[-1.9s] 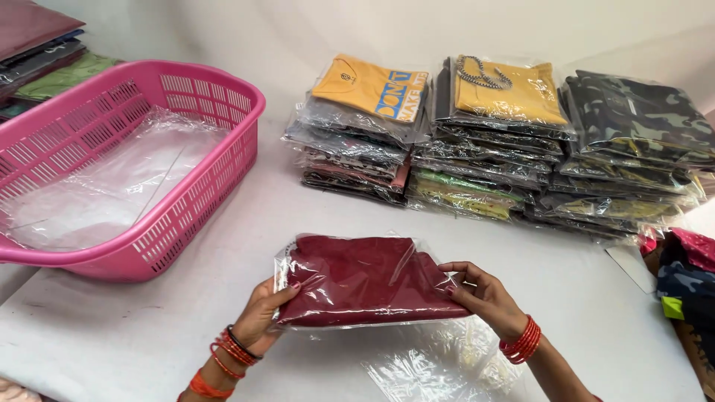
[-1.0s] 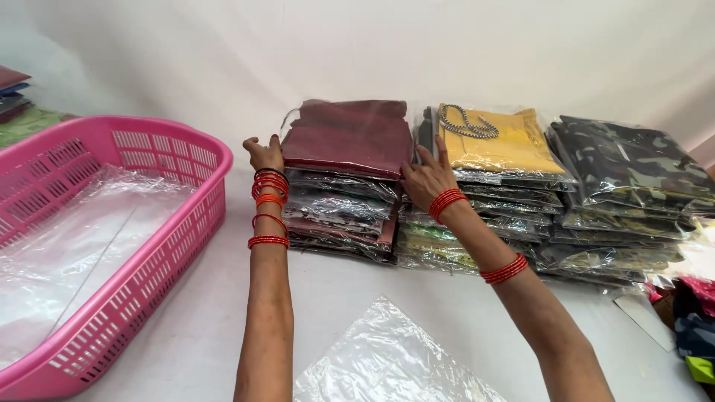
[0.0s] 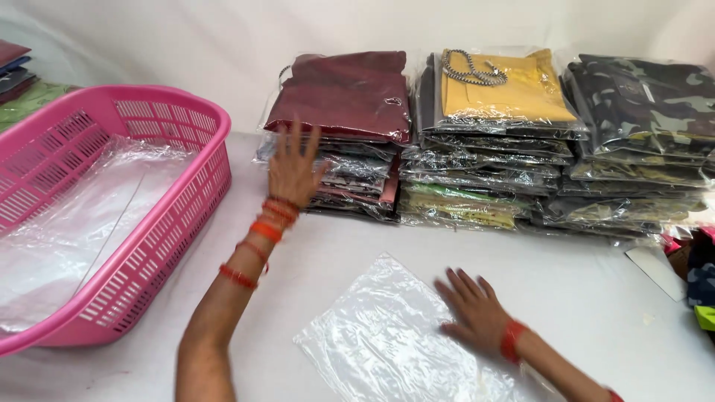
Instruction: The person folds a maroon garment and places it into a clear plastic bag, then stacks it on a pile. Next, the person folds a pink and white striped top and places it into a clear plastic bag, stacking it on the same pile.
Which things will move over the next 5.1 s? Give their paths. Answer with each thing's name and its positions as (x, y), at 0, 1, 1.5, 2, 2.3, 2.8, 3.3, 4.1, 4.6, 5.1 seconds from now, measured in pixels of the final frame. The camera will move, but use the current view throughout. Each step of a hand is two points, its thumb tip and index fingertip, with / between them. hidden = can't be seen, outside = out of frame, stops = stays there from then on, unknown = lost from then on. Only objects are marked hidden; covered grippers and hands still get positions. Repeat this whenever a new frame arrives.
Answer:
empty clear plastic bag: (400, 341) (197, 322) (260, 311) stops
pink and white striped top: hidden outside outside outside outside outside outside (450, 366) (487, 227) (568, 204)
left hand: (331, 166)/(315, 130) outside unknown
right hand: (437, 326)/(436, 281) (215, 341)/(234, 291) (475, 306)/(472, 275) (512, 304)/(510, 277) (513, 302)/(512, 277) (511, 299)/(511, 274) (510, 312)/(495, 286) (557, 400)/(551, 362) outside unknown

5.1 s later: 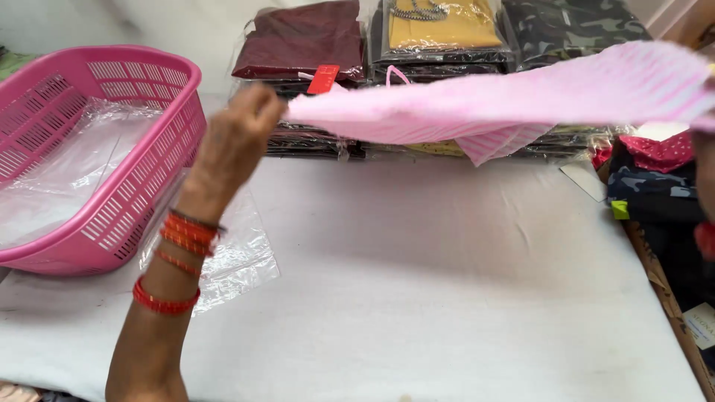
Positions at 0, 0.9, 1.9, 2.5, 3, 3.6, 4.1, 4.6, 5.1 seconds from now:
pink and white striped top: (492, 106) (429, 253) (421, 267) (427, 267) (427, 258) (435, 257) (440, 244) (435, 206) (433, 257)
left hand: (273, 108)/(279, 105) (285, 312)/(293, 293) (364, 196)/(358, 178) (399, 232)/(400, 204) (372, 220)/(376, 196) (327, 310)/(318, 264) (324, 281)/(336, 272) (318, 209)/(338, 194) (340, 300)/(340, 284)

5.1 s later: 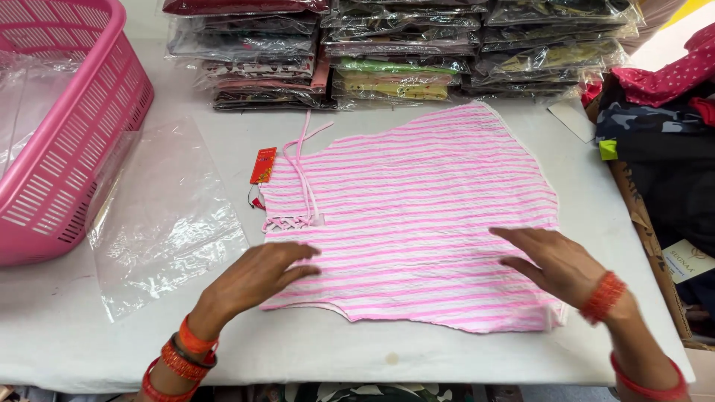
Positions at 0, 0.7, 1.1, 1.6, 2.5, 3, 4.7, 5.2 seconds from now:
pink and white striped top: (413, 223) (420, 227) (424, 225) (428, 233) (396, 249) (403, 248) (393, 241) (392, 242)
left hand: (318, 275)/(317, 257) (327, 259)/(325, 224) (311, 332)/(309, 286) (322, 304)/(322, 290) (489, 151)/(500, 146) (494, 136)/(493, 140) (458, 133)/(464, 128) (415, 171)/(422, 176)
right hand: (495, 270)/(483, 229) (497, 218)/(515, 187) (506, 357)/(506, 298) (563, 360)/(557, 326) (507, 358)/(527, 331) (515, 358)/(544, 341) (531, 382)/(534, 360) (491, 339)/(486, 327)

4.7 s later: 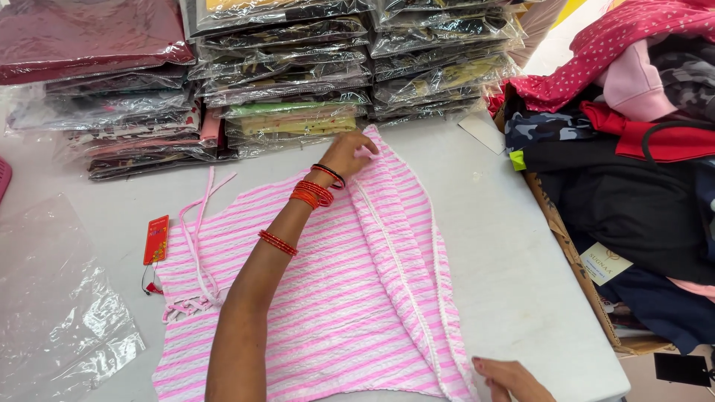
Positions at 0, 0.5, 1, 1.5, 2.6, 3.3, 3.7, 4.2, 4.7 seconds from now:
pink and white striped top: (318, 285) (313, 289) (314, 295) (313, 288) (321, 280) (313, 293) (307, 282) (301, 269) (297, 272)
left hand: (368, 158)/(372, 152) (328, 206)/(335, 211) (419, 206)/(413, 175) (428, 172)/(416, 142) outside outside outside/(163, 386) (155, 357)/(157, 346) (158, 356)/(155, 338)
right hand: outside/(476, 387) (427, 379)/(421, 367) (408, 347)/(415, 291) (416, 370)/(416, 314) (493, 394)/(463, 378) (494, 372)/(481, 342) (484, 329)/(468, 313) (437, 258)/(426, 232) (424, 255)/(416, 226)

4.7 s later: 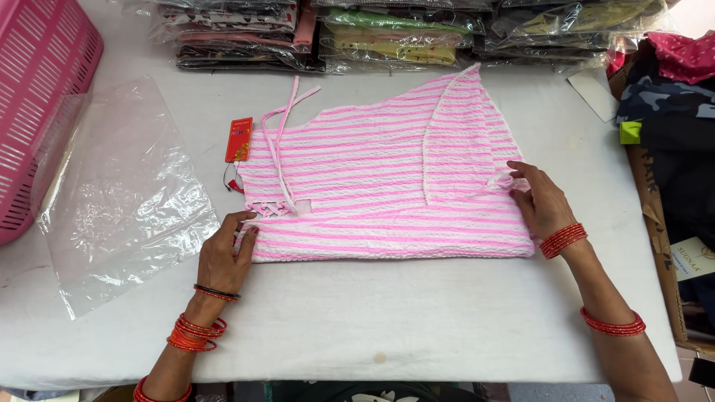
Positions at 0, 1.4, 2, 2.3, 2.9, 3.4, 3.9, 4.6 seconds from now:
pink and white striped top: (385, 184) (389, 169) (382, 173) (381, 174) (384, 184) (384, 183) (385, 181) (370, 168)
left hand: (253, 231)/(251, 216) (312, 251)/(316, 213) (285, 123)/(278, 99) (379, 198)/(394, 171) (250, 120)/(237, 108) (238, 142)/(228, 131) (210, 122)/(208, 102) (252, 119)/(257, 109)
right hand: (512, 195)/(512, 164) (473, 205)/(479, 165) (449, 145)/(443, 125) (471, 135)/(469, 110) (438, 87)/(432, 69) (443, 100)/(443, 81) (459, 98)/(458, 83) (471, 81)/(466, 72)

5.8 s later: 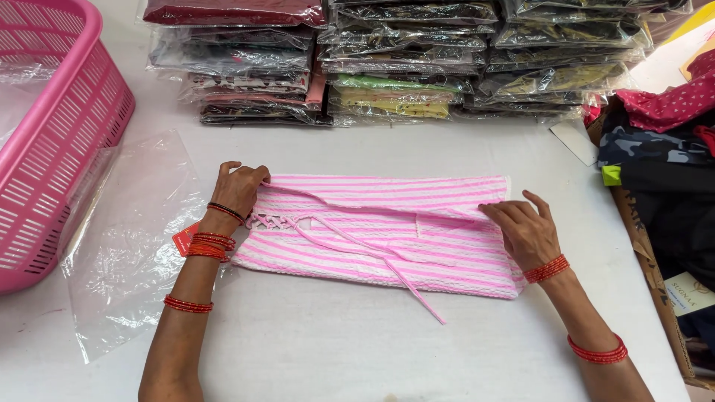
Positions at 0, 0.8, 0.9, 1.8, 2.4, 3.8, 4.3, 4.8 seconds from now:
pink and white striped top: (380, 234) (382, 236) (386, 231) (384, 230) (384, 231) (423, 230) (407, 217) (359, 205)
left hand: (250, 182)/(263, 179) (299, 176)/(305, 159) (332, 197)/(328, 166) (329, 198)/(316, 165) (398, 205)/(391, 169) (424, 202)/(408, 177) (398, 200)/(416, 191) (372, 202)/(395, 191)
right hand: (504, 220)/(482, 206) (457, 208)/(449, 177) (426, 209)/(432, 170) (473, 215)/(514, 214) (479, 213)/(499, 205) (526, 201)/(525, 198) (453, 163)/(461, 141) (324, 185)/(333, 164)

